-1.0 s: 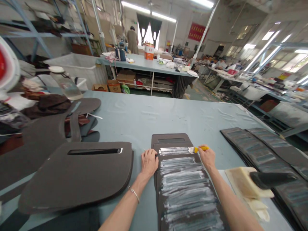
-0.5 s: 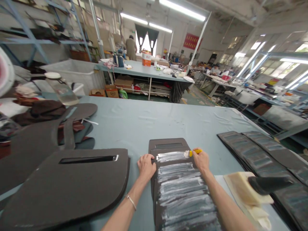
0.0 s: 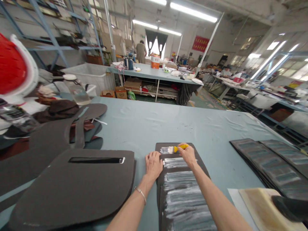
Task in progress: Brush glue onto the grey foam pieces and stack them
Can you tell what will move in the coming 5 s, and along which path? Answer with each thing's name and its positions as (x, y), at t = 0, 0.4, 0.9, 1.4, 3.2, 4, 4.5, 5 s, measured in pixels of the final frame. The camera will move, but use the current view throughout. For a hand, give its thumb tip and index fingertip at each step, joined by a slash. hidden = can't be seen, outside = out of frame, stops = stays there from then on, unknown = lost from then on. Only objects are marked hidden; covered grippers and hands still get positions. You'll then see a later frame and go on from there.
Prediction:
yellow-handled glue brush: (178, 148) (191, 147) (174, 146) (199, 149) (197, 142) (172, 138) (201, 143) (173, 146)
left hand: (160, 160)/(162, 156) (160, 161)/(161, 156) (160, 160)/(161, 156) (160, 160)/(161, 156) (162, 154)/(162, 149) (161, 155)/(161, 150) (162, 155)/(161, 149) (159, 163)/(162, 159)
right hand: (180, 148)/(179, 147) (189, 147)/(188, 147) (180, 146)/(178, 146) (200, 148)/(198, 147) (197, 141)/(196, 141) (171, 137)/(170, 136) (203, 142)/(202, 142) (171, 146)/(170, 146)

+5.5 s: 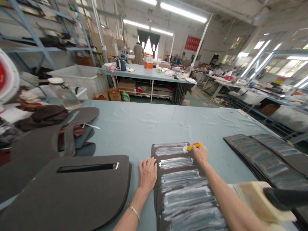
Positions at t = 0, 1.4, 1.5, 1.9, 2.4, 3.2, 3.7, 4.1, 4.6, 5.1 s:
yellow-handled glue brush: (193, 147) (196, 152) (187, 156) (172, 159) (195, 159) (188, 167) (190, 168) (206, 167) (169, 163) (200, 159)
left hand: (156, 164)/(158, 160) (156, 168)/(158, 164) (155, 169)/(157, 165) (157, 177)/(160, 173) (156, 177)/(158, 172) (160, 184)/(162, 179) (161, 185)/(162, 180) (161, 186)/(162, 180) (160, 178)/(162, 173) (159, 178)/(161, 172)
right hand: (195, 145)/(193, 145) (198, 152)/(196, 152) (190, 155)/(188, 155) (174, 160)/(172, 160) (197, 158)/(196, 158) (191, 167)/(190, 166) (197, 169)/(194, 169) (213, 168)/(210, 167) (173, 163)/(170, 162) (202, 159)/(200, 158)

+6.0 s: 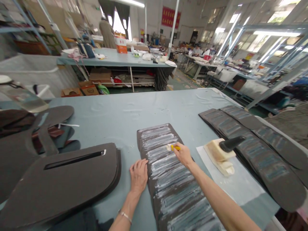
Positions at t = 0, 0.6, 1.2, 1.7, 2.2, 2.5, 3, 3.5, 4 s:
yellow-handled glue brush: (174, 148) (181, 149) (194, 155) (180, 168) (170, 183) (202, 170) (208, 176) (172, 203) (188, 192)
left hand: (146, 167)/(149, 162) (145, 166)/(147, 161) (151, 179)/(153, 174) (153, 194)/(156, 187) (154, 194)/(157, 187) (154, 194)/(157, 187) (153, 195)/(156, 188) (160, 225)/(164, 214) (160, 223)/(163, 212)
right hand: (175, 148)/(175, 148) (181, 150)/(180, 151) (194, 156)/(193, 156) (183, 169)/(180, 168) (176, 182)/(173, 181) (200, 172)/(198, 171) (209, 176)/(207, 175) (180, 200)/(177, 198) (192, 193)/(189, 191)

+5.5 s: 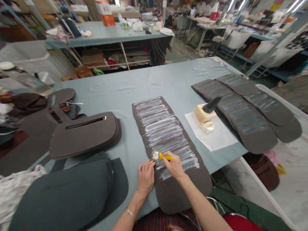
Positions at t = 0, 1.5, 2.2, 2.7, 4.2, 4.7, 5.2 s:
yellow-handled glue brush: (163, 157) (202, 160) (171, 167) (202, 153) (196, 134) (199, 137) (216, 141)
long fanned stack of grey foam pieces: (175, 161) (175, 161) (175, 161) (175, 161) (173, 159) (171, 155) (188, 158)
left hand: (152, 169)/(156, 164) (160, 185)/(162, 181) (159, 179)/(160, 174) (158, 177)/(159, 175) (157, 165)/(151, 151) unknown
right hand: (166, 157)/(164, 157) (203, 161)/(202, 161) (174, 169)/(172, 168) (201, 153)/(200, 154) (187, 138)/(190, 135) (193, 147)/(192, 143) (213, 152)/(210, 147)

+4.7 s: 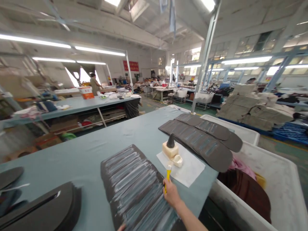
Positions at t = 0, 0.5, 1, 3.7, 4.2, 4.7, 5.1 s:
yellow-handled glue brush: (168, 174) (183, 172) (225, 159) (147, 142) (146, 145) (144, 144) (146, 137)
long fanned stack of grey foam pieces: (150, 214) (171, 209) (214, 191) (188, 118) stops
short fanned stack of grey foam pieces: (126, 170) (126, 170) (126, 170) (132, 167) (126, 157) (133, 164) (136, 162)
right hand: (167, 189)/(164, 184) (184, 186)/(180, 182) (225, 170)/(221, 168) (143, 149)/(143, 147) (141, 155)/(141, 150) (142, 154)/(141, 150) (146, 145)/(144, 143)

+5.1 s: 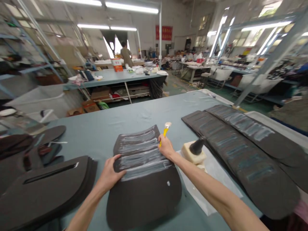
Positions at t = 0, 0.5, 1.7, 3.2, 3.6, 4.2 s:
yellow-handled glue brush: (165, 133) (257, 106) (226, 114) hidden outside outside
short fanned stack of grey foam pieces: (143, 175) (230, 158) (215, 125) hidden (206, 127) (206, 127)
left hand: (124, 169)/(121, 155) (201, 149)/(189, 130) (220, 129)/(218, 130) outside (131, 215)/(135, 208) outside
right hand: (162, 145)/(160, 141) (245, 123)/(247, 119) (225, 118)/(223, 118) unknown

